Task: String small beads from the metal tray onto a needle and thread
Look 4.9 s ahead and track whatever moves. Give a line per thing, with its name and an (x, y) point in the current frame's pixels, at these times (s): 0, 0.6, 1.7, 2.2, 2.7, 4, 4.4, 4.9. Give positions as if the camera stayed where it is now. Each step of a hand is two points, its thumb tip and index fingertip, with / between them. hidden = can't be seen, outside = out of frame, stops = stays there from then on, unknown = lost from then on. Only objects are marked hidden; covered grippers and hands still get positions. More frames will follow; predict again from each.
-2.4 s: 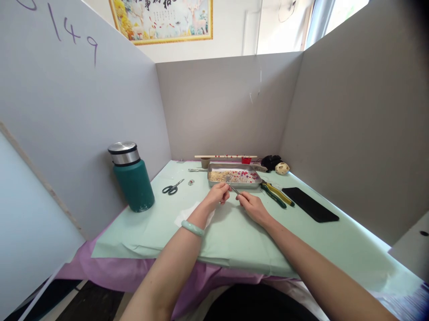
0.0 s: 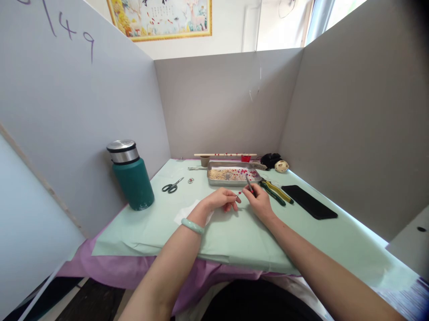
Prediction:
small metal jewelry pliers: (250, 185) (253, 182) (238, 190) (237, 190) (236, 191) (235, 192) (233, 196) (231, 197)
thin strand with red bead: (240, 192) (242, 194) (233, 186) (232, 186) (231, 186) (231, 185) (229, 190) (226, 191)
left hand: (240, 200)/(241, 203) (240, 203)/(243, 206) (233, 186)/(234, 189) (234, 187)/(235, 190) (233, 188)/(236, 189) (231, 183)/(232, 185) (232, 183)/(232, 189) (228, 179)/(228, 190)
right hand: (244, 188)/(244, 190) (247, 186)/(245, 189) (238, 193)/(238, 195) (237, 195)/(238, 197) (237, 196)/(239, 199) (236, 198)/(238, 199) (234, 201)/(237, 202) (233, 202)/(236, 203)

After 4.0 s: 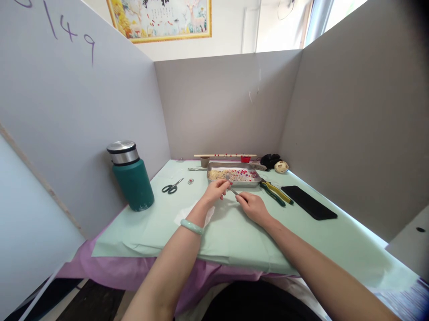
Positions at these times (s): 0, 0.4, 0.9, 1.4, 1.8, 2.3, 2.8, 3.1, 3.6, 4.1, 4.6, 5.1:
thin strand with red bead: (231, 185) (229, 190) stops
left hand: (231, 184)/(232, 185) (232, 183)/(231, 190) stops
right hand: (236, 198)/(237, 200) (234, 201)/(236, 202) (233, 202)/(235, 203) (231, 202)/(233, 204) stops

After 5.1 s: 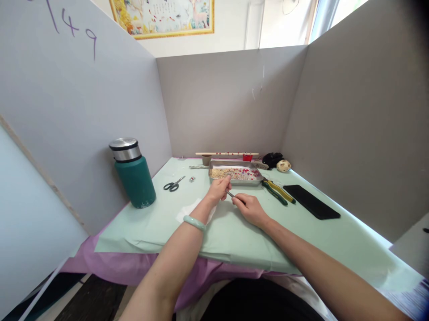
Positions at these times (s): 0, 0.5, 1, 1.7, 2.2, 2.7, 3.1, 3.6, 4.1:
small metal jewelry pliers: (232, 195) (232, 195) (233, 195) (233, 196) (235, 190) stops
thin strand with red bead: (229, 191) (229, 191) (229, 191) (229, 190) (229, 180) (233, 182) stops
left hand: (231, 175)/(230, 188) (231, 175)/(230, 187) (231, 175)/(230, 188) (232, 176)/(231, 188) (228, 174)/(230, 180) (233, 181)/(231, 183) stops
right hand: (232, 199)/(233, 203) (231, 200)/(233, 204) (232, 200)/(233, 204) (232, 199)/(232, 203) (236, 195)/(235, 200) (240, 190)/(239, 195) stops

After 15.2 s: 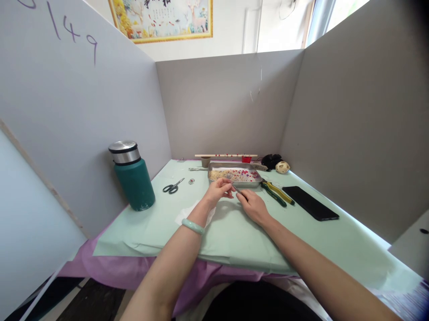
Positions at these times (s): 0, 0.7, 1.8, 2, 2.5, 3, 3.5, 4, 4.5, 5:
left hand: (234, 184)/(231, 183) (235, 188)/(235, 190) stops

